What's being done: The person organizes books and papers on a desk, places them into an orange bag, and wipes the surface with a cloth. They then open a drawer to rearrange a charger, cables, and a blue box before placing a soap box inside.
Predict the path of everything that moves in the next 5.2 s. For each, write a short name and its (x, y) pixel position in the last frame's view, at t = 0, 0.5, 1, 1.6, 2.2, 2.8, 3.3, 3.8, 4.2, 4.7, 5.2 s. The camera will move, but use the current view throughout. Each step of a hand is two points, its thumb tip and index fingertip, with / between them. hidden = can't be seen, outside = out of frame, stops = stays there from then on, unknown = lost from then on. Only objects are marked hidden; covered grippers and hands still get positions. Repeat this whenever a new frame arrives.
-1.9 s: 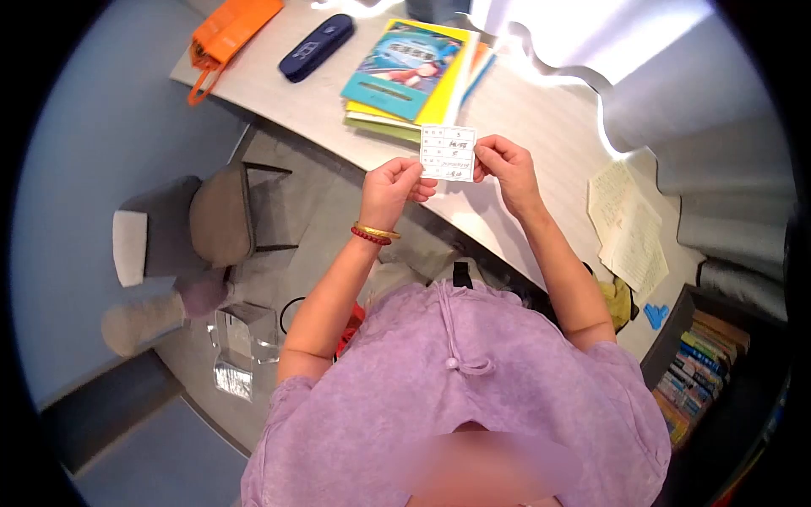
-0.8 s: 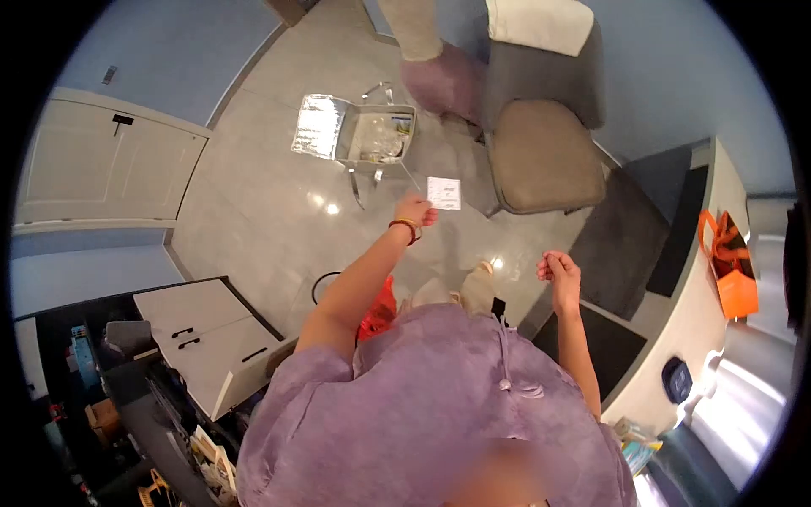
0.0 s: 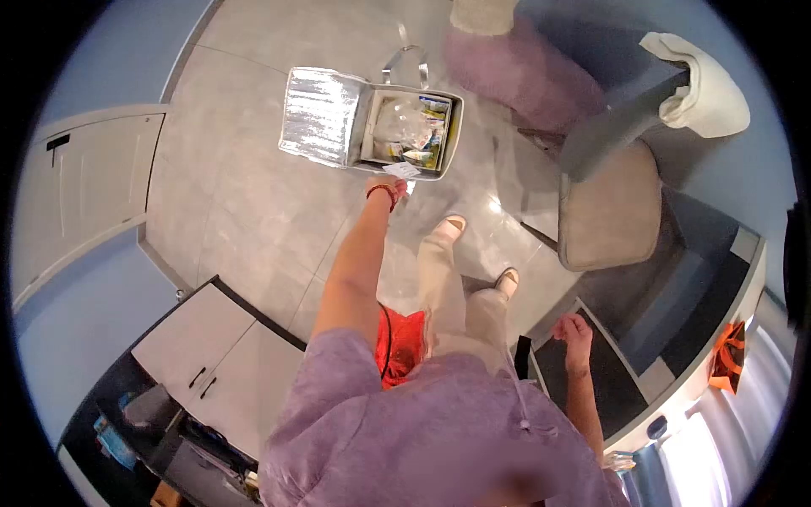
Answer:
yellow-green cloth with black trim: (483, 506) (483, 506) (483, 506) (483, 506) outside (540, 493) stops
worn lined notebook: outside outside outside outside outside outside outside outside outside outside (543, 500)
left hand: (393, 176)/(395, 176) (369, 180)/(369, 177) (495, 185)/(495, 185) (577, 448)/(574, 445) (553, 500)/(550, 497) outside/(551, 506) outside outside/(515, 505) outside outside (548, 504)/(551, 500)
right hand: (566, 318)/(560, 317) (566, 316)/(560, 315) (584, 398)/(578, 392) (509, 504)/(509, 506) outside outside outside outside outside outside outside

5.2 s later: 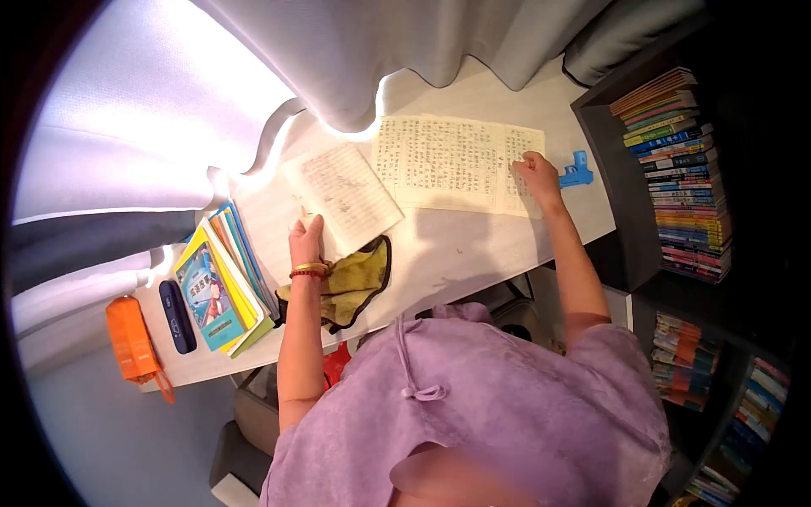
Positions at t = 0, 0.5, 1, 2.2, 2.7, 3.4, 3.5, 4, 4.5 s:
stack of cream handwritten sheets: (459, 165) (456, 164) (455, 179) (239, 286) (238, 286) (242, 284) (243, 283) (250, 275) (255, 276)
worn lined notebook: (342, 199) (327, 190) stops
left hand: (321, 216)/(316, 210) (375, 150)/(356, 133) (410, 172)/(390, 136) (209, 330)/(212, 320) (206, 324)/(211, 317) stops
right hand: (513, 164)/(522, 156) (531, 162)/(544, 156) (494, 160)/(487, 150) (236, 283)/(238, 279) (238, 286)/(241, 283) (241, 269)/(245, 273) (243, 266)/(246, 268) (280, 209)/(278, 207) (268, 250)/(267, 249)

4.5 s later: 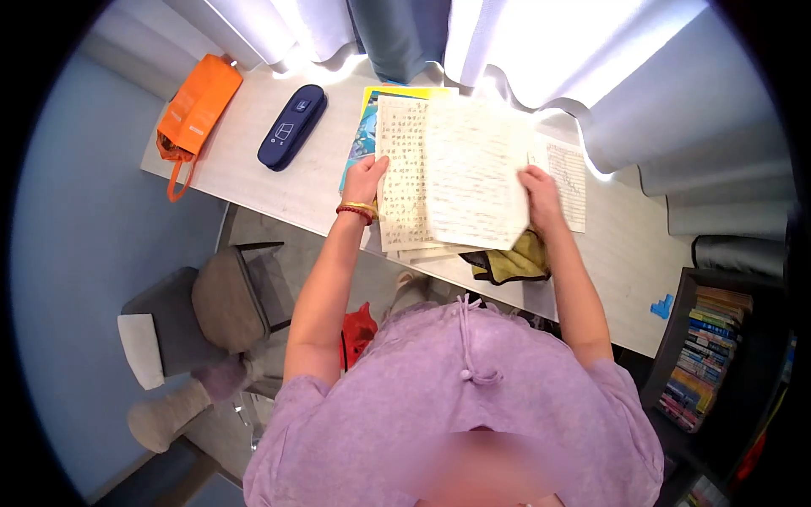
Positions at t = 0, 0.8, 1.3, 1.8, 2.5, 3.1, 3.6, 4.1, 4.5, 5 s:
stack of cream handwritten sheets: (454, 174) (431, 185) (403, 187) (401, 206) (392, 201) (379, 205) (375, 190) (344, 181) (350, 173) (352, 163)
left hand: (386, 158)/(395, 161) (378, 175)/(379, 165) (333, 179)/(337, 179) (345, 200)/(345, 196) (350, 207)/(352, 202) (341, 212)/(336, 192) (332, 200)/(332, 194) (303, 180)/(309, 184) (294, 166)/(302, 168) (303, 156)/(311, 155)
right hand: (521, 175)/(514, 171) (484, 187)/(476, 184) (478, 192)/(468, 188) (470, 209)/(462, 206) (431, 197)/(427, 190) (417, 199)/(413, 180) (436, 179)/(423, 177) (388, 168)/(392, 178) (429, 159)/(426, 165) (418, 157)/(419, 166)

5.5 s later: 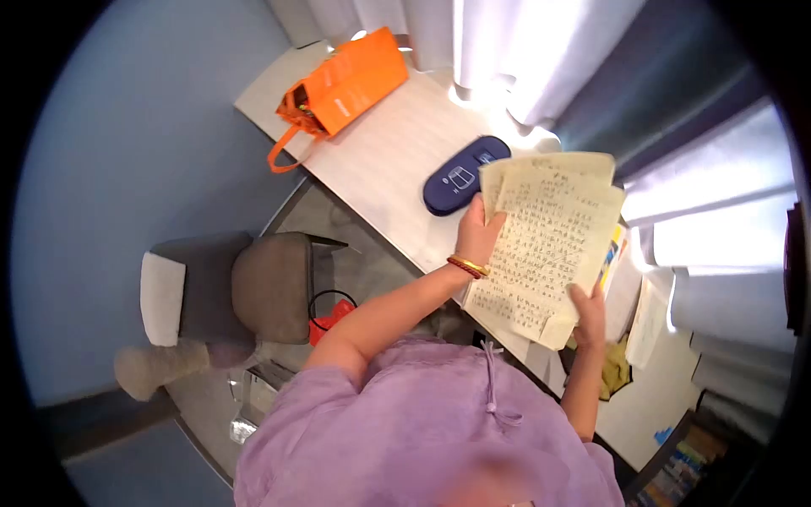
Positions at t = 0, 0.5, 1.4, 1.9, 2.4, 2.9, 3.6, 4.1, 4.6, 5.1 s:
stack of cream handwritten sheets: (545, 247) (535, 227) (315, 117) (332, 112) hidden hidden hidden hidden hidden hidden
worn lined notebook: (650, 319) (650, 319) (650, 319) (650, 319) (650, 319) (650, 319) (648, 327) (640, 325) (689, 336) (567, 233)
orange tote bag: (345, 86) (332, 87) (331, 98) (338, 105) (328, 105) (333, 97) (345, 108) stops
left hand: (508, 218)/(505, 204) (293, 119)/(282, 103) (284, 54)/(289, 55) (276, 71)/(274, 76) (271, 90)/(278, 77) (291, 117)/(291, 105) (475, 249)/(472, 247) (536, 310)/(535, 307) (595, 314)/(595, 314) (565, 247)/(568, 241)
right hand: (572, 287)/(578, 264) (561, 247)/(568, 231) (333, 130)/(340, 100) (345, 107)/(351, 92) (314, 80)/(318, 75) (318, 128)/(321, 121) (639, 349)/(645, 349) (644, 352)/(642, 354) (690, 378)/(689, 361) (545, 297)/(557, 285)

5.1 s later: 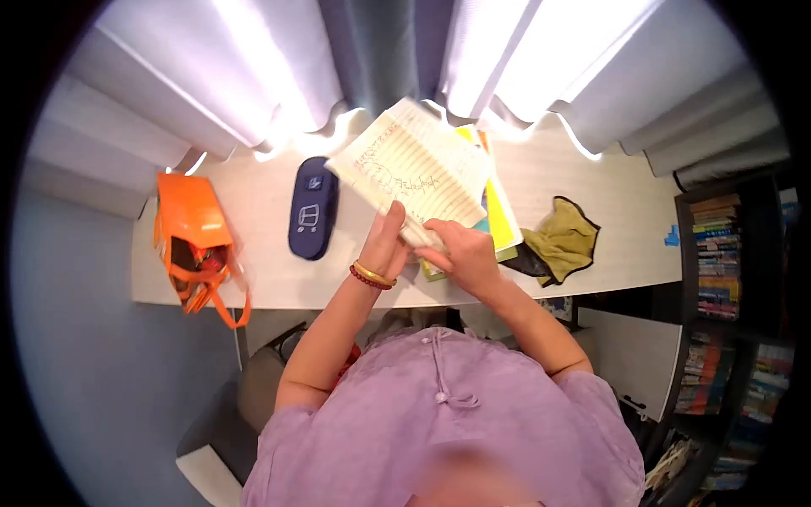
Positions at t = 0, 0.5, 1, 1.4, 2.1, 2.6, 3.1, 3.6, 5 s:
worn lined notebook: (412, 175) (405, 210) (416, 214) (393, 215) (403, 220) (400, 214) (415, 213) (325, 241) hidden
orange tote bag: (194, 238) (194, 238) (194, 238) (194, 238) (194, 238) (194, 238) (194, 238) (194, 238) (164, 248)
left hand: (398, 198)/(410, 184) (362, 231)/(362, 215) (357, 217)/(327, 196) (412, 216)/(416, 217) (395, 230)/(404, 230) (328, 225)/(343, 218) (384, 231)/(383, 222) (301, 283)/(295, 274) (172, 321)/(168, 308)
right hand: (428, 247)/(430, 228) (472, 197)/(480, 178) (492, 210)/(497, 203) (427, 254)/(419, 239) (432, 235)/(421, 229) (481, 220)/(475, 224) (462, 232)/(456, 231) (366, 267)/(357, 254) (182, 238)/(184, 229)

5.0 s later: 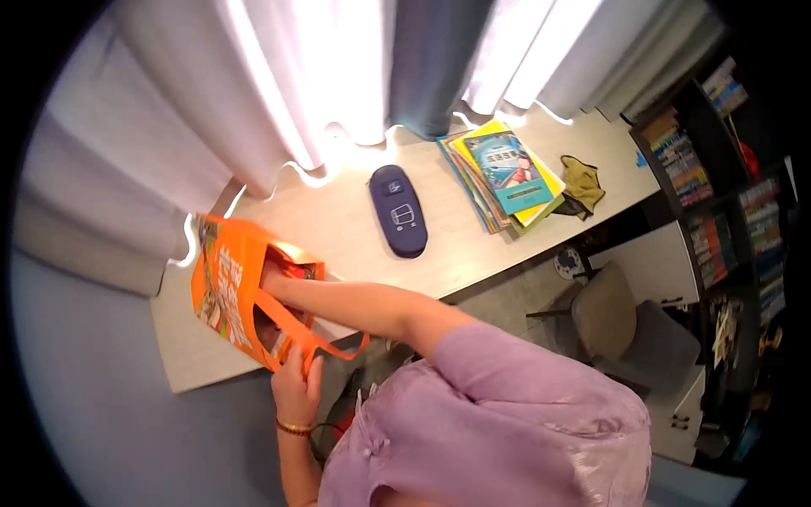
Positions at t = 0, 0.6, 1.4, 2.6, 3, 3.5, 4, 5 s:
yellow-green cloth with black trim: (579, 186) (579, 186) (628, 159) (626, 121) (620, 110) (608, 117) (618, 115) (599, 119)
orange tote bag: (247, 289) (262, 266) (305, 233) stops
left hand: (316, 356)/(304, 343) (321, 304)/(302, 292) (546, 190)/(543, 172) (607, 134)/(611, 120) (586, 148)/(579, 132) (588, 142)/(583, 127) (582, 106)/(579, 95) (596, 148)/(592, 142)
right hand: (247, 287)/(245, 278) (421, 247)/(413, 241) (607, 164)/(611, 156) (611, 121)/(617, 116) (608, 106)/(616, 106) (598, 128)/(596, 118) (605, 117)/(606, 110) (580, 122)/(581, 115)

